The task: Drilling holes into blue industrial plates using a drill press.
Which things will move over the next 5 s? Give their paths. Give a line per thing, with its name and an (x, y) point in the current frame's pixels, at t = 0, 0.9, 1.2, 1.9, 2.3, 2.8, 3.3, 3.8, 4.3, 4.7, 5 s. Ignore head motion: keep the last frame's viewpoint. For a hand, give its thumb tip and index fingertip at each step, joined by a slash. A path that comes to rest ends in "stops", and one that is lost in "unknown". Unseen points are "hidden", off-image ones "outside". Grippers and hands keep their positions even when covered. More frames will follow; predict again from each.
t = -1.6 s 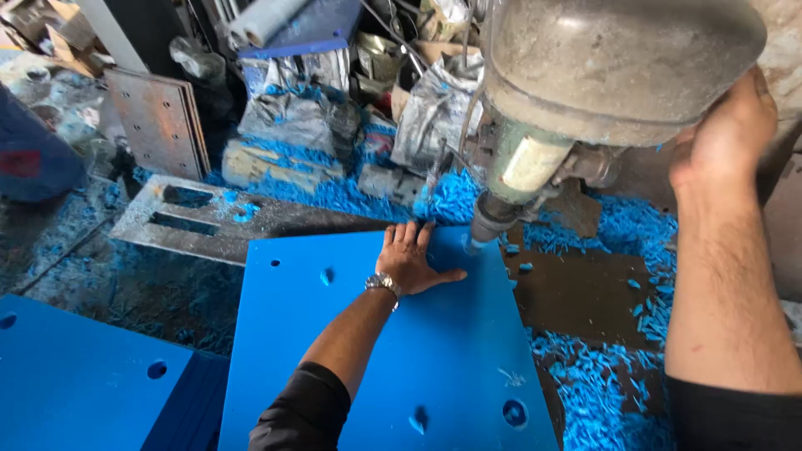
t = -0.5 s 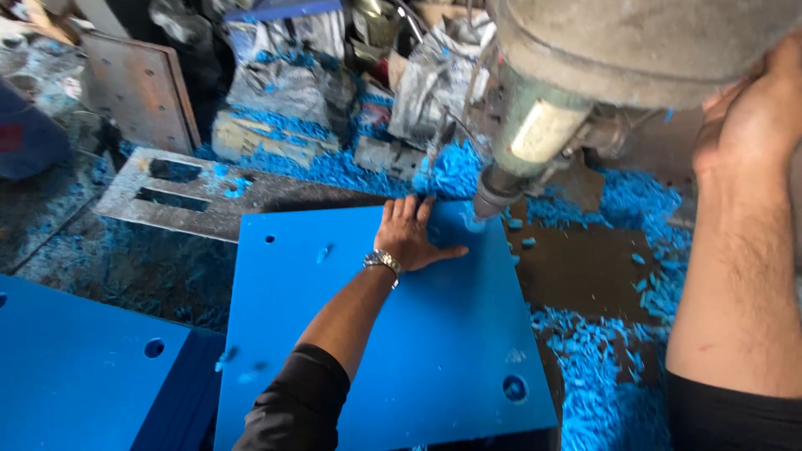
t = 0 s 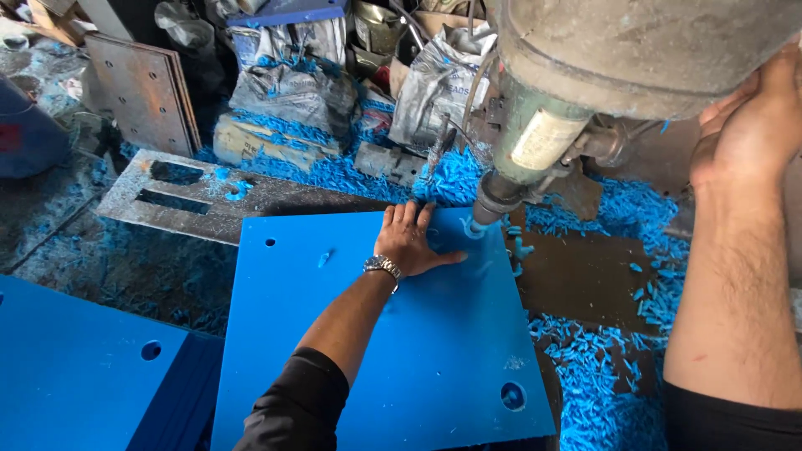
right hand: (793, 50)/(754, 70) (800, 61)/(759, 73) (789, 71)/(749, 87) (796, 80)/(748, 104) (797, 95)/(758, 119) (759, 127)/(738, 127) (778, 118)/(743, 141) (773, 134)/(743, 147) (781, 157)/(733, 166) (774, 165)/(725, 183) (769, 164)/(727, 190)

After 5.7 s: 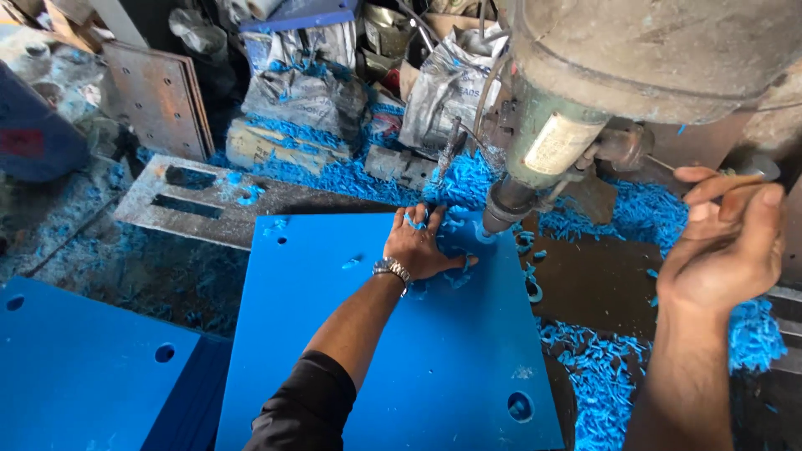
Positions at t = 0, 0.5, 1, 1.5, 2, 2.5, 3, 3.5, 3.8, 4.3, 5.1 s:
blue plastic plate with corner holes: (391, 331) (389, 331) (386, 334) (385, 332) (381, 329) (383, 334) (385, 332) (384, 380) (389, 409) (391, 410) (389, 393)
drill press feed handle: (644, 154) (648, 156) (643, 163) (647, 159) (634, 150) (624, 148) (619, 156) (633, 164) stops
left hand: (472, 265)/(439, 208) (472, 265)/(439, 206) (471, 266)/(439, 209) (471, 267)/(438, 209) (469, 266)/(437, 205) (464, 269)/(439, 208) (467, 270)/(439, 208) (474, 312)/(446, 244) (482, 338)/(449, 264) (494, 362)/(470, 288) (490, 376)/(477, 296)
right hand: (782, 193)/(733, 212) (771, 204)/(728, 230) (749, 225)/(719, 245) (732, 239)/(716, 244) (703, 243)/(720, 223) (773, 48)/(736, 46) (610, 168)/(585, 207) (533, 328)/(533, 315) (494, 291)/(505, 291) (533, 310)/(529, 326) (510, 390)/(518, 395)

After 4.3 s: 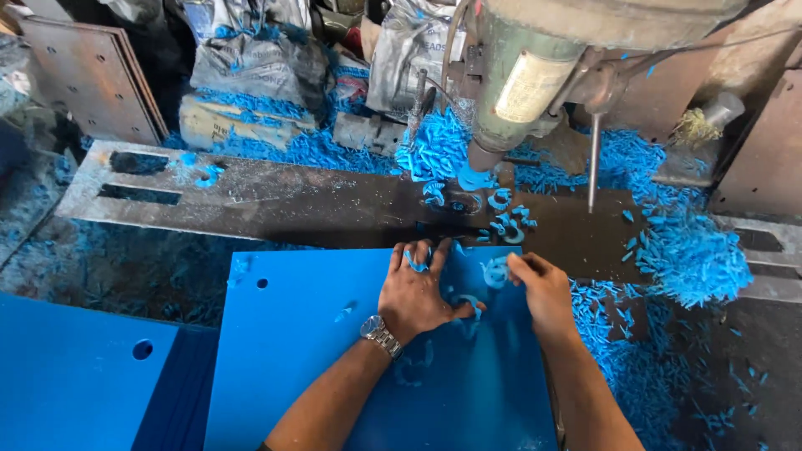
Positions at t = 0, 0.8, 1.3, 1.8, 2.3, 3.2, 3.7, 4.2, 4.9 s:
blue plastic plate with corner holes: (378, 366) (375, 349) (382, 356) (378, 359) (373, 366) (378, 353) (373, 363) (375, 366) (372, 371)
left hand: (474, 310)/(447, 243) (472, 324)/(455, 249) (483, 329)/(462, 253) (480, 326)/(455, 254) (475, 322)/(460, 252) (471, 318)/(460, 253) (474, 321)/(455, 251) (484, 322)/(457, 257) (455, 314)/(446, 269)
right hand: (509, 258)/(506, 274) (491, 335)/(499, 339) (603, 275)/(588, 270) (555, 329)/(564, 308) (497, 299)/(498, 300) (493, 281)/(518, 300) (460, 359)/(493, 366) (502, 309)/(499, 300) (508, 307)/(505, 291)

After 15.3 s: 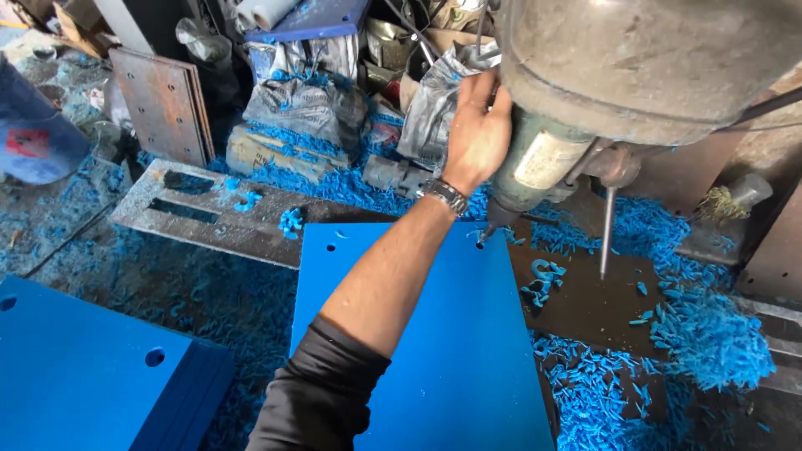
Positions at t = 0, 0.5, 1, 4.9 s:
left hand: (508, 87)/(504, 66) (458, 263)/(436, 226) (468, 269)/(436, 222) (476, 286)/(443, 225)

